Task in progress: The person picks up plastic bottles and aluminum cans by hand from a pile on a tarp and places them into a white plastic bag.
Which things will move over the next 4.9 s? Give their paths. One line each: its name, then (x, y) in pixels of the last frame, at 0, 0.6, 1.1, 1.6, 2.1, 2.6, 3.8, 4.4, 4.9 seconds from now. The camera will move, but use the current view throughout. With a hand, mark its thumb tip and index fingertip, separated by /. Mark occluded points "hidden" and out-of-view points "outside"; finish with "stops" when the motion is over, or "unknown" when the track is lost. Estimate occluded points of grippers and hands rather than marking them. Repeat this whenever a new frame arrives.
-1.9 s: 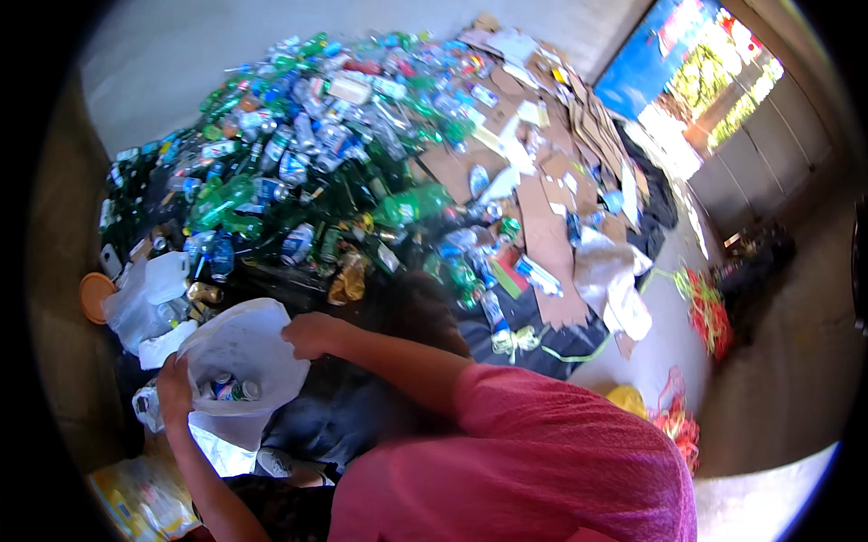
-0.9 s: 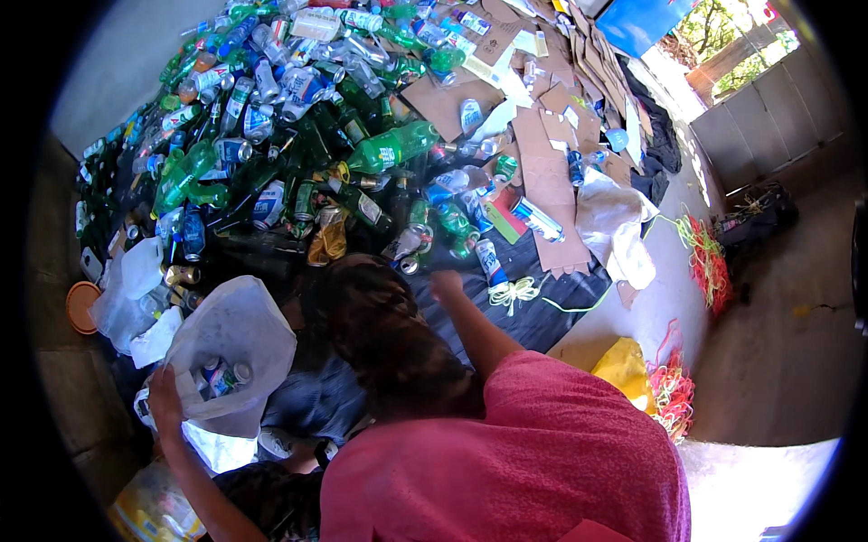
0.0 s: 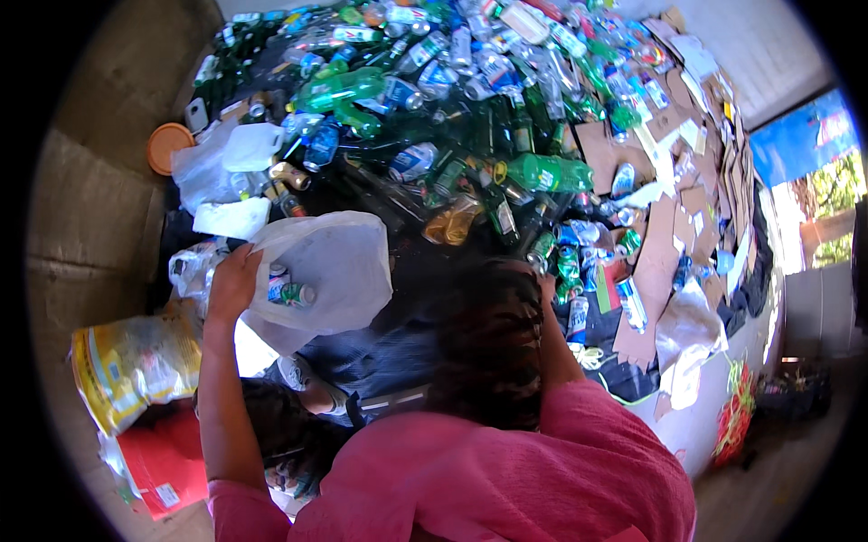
white woven plastic bag: (312, 282) (277, 299) (273, 299) (269, 299) (283, 298) (268, 282) (281, 279) (281, 290) (271, 292)
blue and silver can: (523, 248) (551, 203) hidden hidden hidden hidden hidden hidden hidden
green aluminum can: (515, 283) (515, 283) (515, 283) (515, 283) (515, 283) (515, 283) (505, 279) (589, 194) hidden
left hand: (258, 253)/(254, 248) (218, 258)/(220, 252) (218, 253)/(220, 246) (213, 253)/(213, 245) (214, 255)/(215, 249) (184, 249)/(186, 245) (201, 243)/(206, 239) (208, 249)/(207, 241) (195, 249)/(197, 243)
right hand: (525, 270)/(543, 273) (588, 188)/(606, 180) (260, 291)/(269, 271) (339, 271)/(343, 252) (360, 281)/(361, 265) (557, 258)/(557, 248) (513, 276)/(504, 286) (594, 209)/(609, 206) (361, 284)/(367, 261)

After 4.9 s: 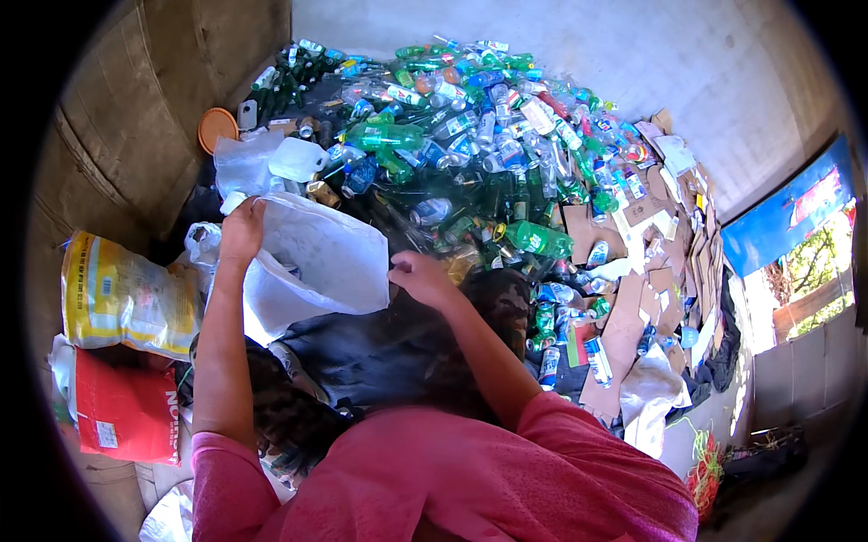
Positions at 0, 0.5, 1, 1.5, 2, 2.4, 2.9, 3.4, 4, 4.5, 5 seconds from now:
white woven plastic bag: (312, 262) (312, 263) (294, 253) (312, 262) (311, 265) (306, 262) (300, 261) (308, 261) (333, 255) (318, 260) (321, 263)
bright green soda can: (545, 318) (545, 318) (545, 318) (545, 318) (545, 318) (545, 318) (545, 318) (541, 311) (518, 278) (476, 221) (342, 272)
left hand: (260, 202)/(258, 201) (262, 202)/(260, 203) (220, 191)/(218, 192) (261, 219)/(260, 208) (256, 214)/(251, 206) (252, 209)/(249, 203) (244, 206)/(241, 202) (256, 206)/(249, 202) (286, 207)/(282, 201) (273, 214)/(271, 208) (283, 212)/(282, 206)
right hand: (389, 275)/(396, 262) (382, 303)/(384, 284) (364, 286)/(367, 275) (374, 285)/(376, 281) (424, 248)/(432, 227) (546, 329)/(551, 329) (527, 343)/(532, 342) (535, 317)/(545, 311) (549, 322)/(562, 327) (505, 222)/(514, 213) (339, 273)/(355, 254)

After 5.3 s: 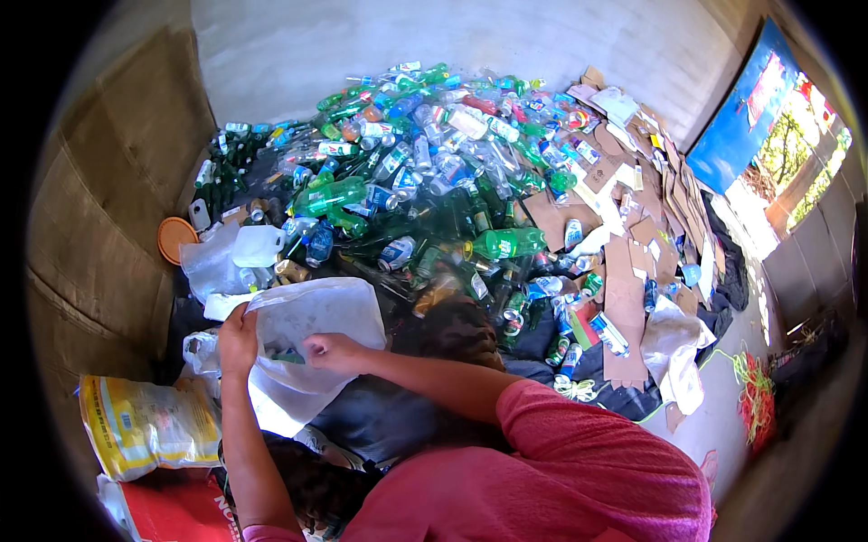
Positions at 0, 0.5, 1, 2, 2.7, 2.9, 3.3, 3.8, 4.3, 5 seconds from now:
white woven plastic bag: (309, 346) (299, 347) (304, 347) (279, 342) (276, 351) (275, 352) (279, 343) (293, 342) (292, 341) (304, 350)
tall blue and white can: (571, 360) (571, 360) (571, 360) (571, 360) (571, 360) (556, 368) (524, 399) (530, 389) (528, 388) (553, 371)
left hand: (251, 311)/(251, 304) (239, 311)/(237, 304) (225, 308)/(227, 305) (203, 314)/(203, 306) (202, 327)/(199, 322) (201, 324)/(197, 319) (205, 310)/(203, 304) (217, 313)/(221, 305) (221, 316)/(224, 306) (236, 319)/(231, 312)
right hand: (313, 360)/(307, 346) (334, 360)/(330, 351) (345, 354)/(335, 345) (543, 385)/(553, 372) (539, 399)/(546, 379) (528, 403)/(536, 386) (514, 421)/(517, 412) (520, 403)/(525, 394) (526, 384)/(532, 377) (548, 371)/(552, 363)

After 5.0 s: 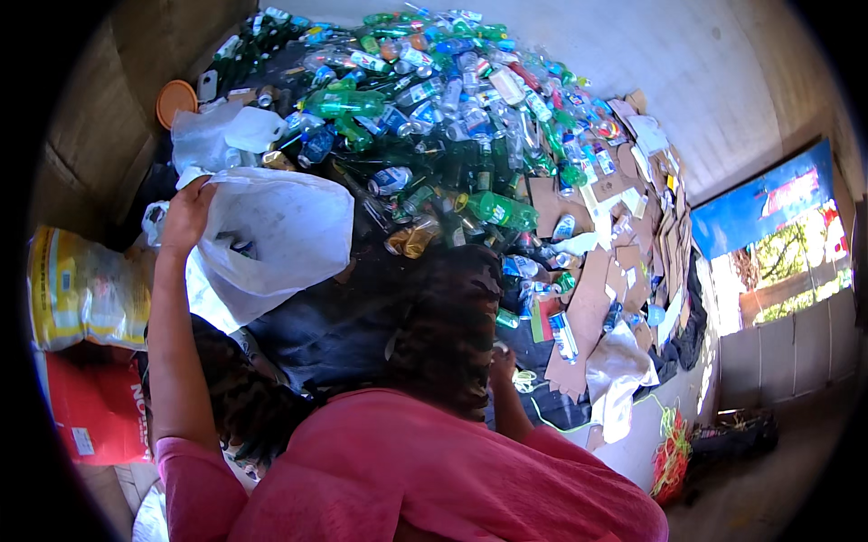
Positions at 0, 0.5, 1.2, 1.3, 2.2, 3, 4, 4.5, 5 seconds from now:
white woven plastic bag: (267, 241) (258, 243) (245, 253) (243, 253) (264, 240) (271, 237) (272, 237) (279, 236) (286, 231)
tall blue and white can: (499, 351) (469, 212) (204, 252) hidden hidden hidden hidden hidden hidden
left hand: (209, 185)/(207, 178) (199, 188)/(198, 180) (174, 208)/(176, 197) (173, 206)/(174, 197) (195, 180)/(194, 177) (207, 175)/(206, 171) (211, 178)/(209, 173) (226, 178)/(220, 173) (247, 181)/(243, 180)
right hand: (494, 349)/(500, 343) (495, 247)/(499, 217) (223, 251)/(219, 224) (231, 261)/(226, 245) (335, 286)/(330, 272) (340, 282)/(338, 273) (343, 286)/(340, 271) (360, 282)/(357, 269) (450, 222)/(451, 219)

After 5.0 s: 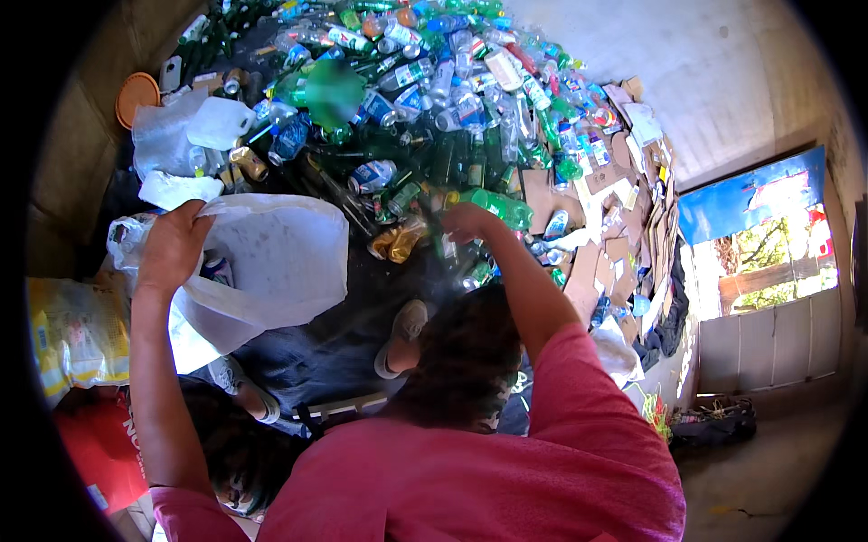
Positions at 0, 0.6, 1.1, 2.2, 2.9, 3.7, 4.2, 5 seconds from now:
white woven plastic bag: (260, 271) (263, 256) (241, 254) (210, 296) (195, 298) (206, 277) (220, 275) (237, 269)
dented gold can: (407, 238) (407, 238) (406, 255) (327, 266) hidden hidden hidden hidden
left hand: (207, 217)/(203, 212) (202, 228)/(197, 210) (171, 243)/(173, 214) (228, 226)/(237, 204) (247, 198)/(248, 182) (262, 171)/(260, 159) (172, 223)/(180, 190) (175, 235)/(171, 199)
right hand: (443, 226)/(444, 222) (419, 238)/(405, 218) (422, 244)/(415, 236) (353, 267)/(365, 242) (294, 224)/(288, 205) (453, 208)/(455, 205) (421, 204)/(420, 198) (424, 210)/(423, 208)

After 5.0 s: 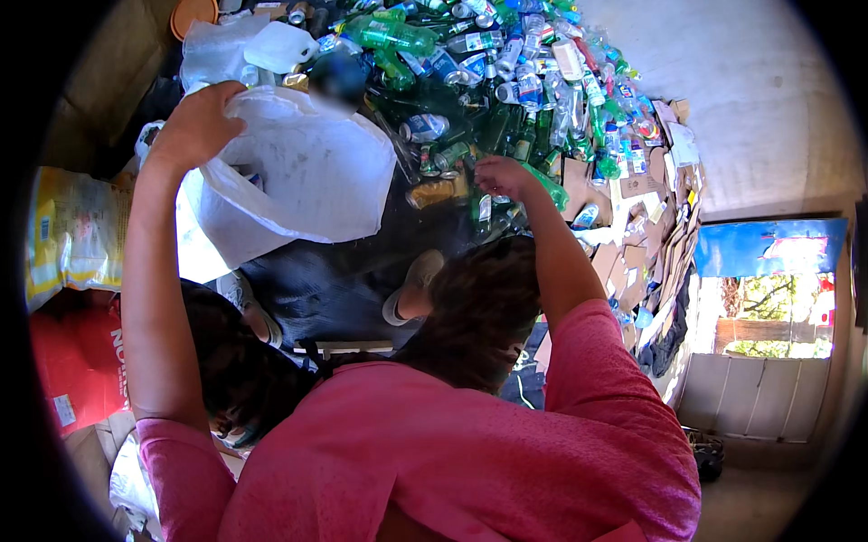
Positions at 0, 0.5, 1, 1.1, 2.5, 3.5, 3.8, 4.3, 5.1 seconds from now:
white woven plastic bag: (292, 173) (291, 176) (296, 173) (297, 172) (317, 158) (290, 197) (288, 198) (282, 190) (291, 184)
green soda can: (452, 156) (452, 156) (452, 156) (452, 156) (460, 152) (348, 203) (332, 192) (323, 188) hidden
left hand: (236, 123)/(240, 89) (243, 119)/(246, 89) (241, 122)/(245, 94) (240, 123)/(244, 94) (254, 123)/(255, 99) (213, 202)/(234, 143) (205, 208)/(237, 144) (185, 208)/(213, 140) (191, 176)/(217, 145)
right hand: (477, 169)/(474, 168) (474, 170)/(473, 169) (474, 176)/(473, 172) (474, 187)/(472, 180) (448, 179)/(456, 161) (355, 225)/(343, 218) (339, 220)/(329, 211) (325, 218)/(316, 208) (315, 209)/(300, 206)

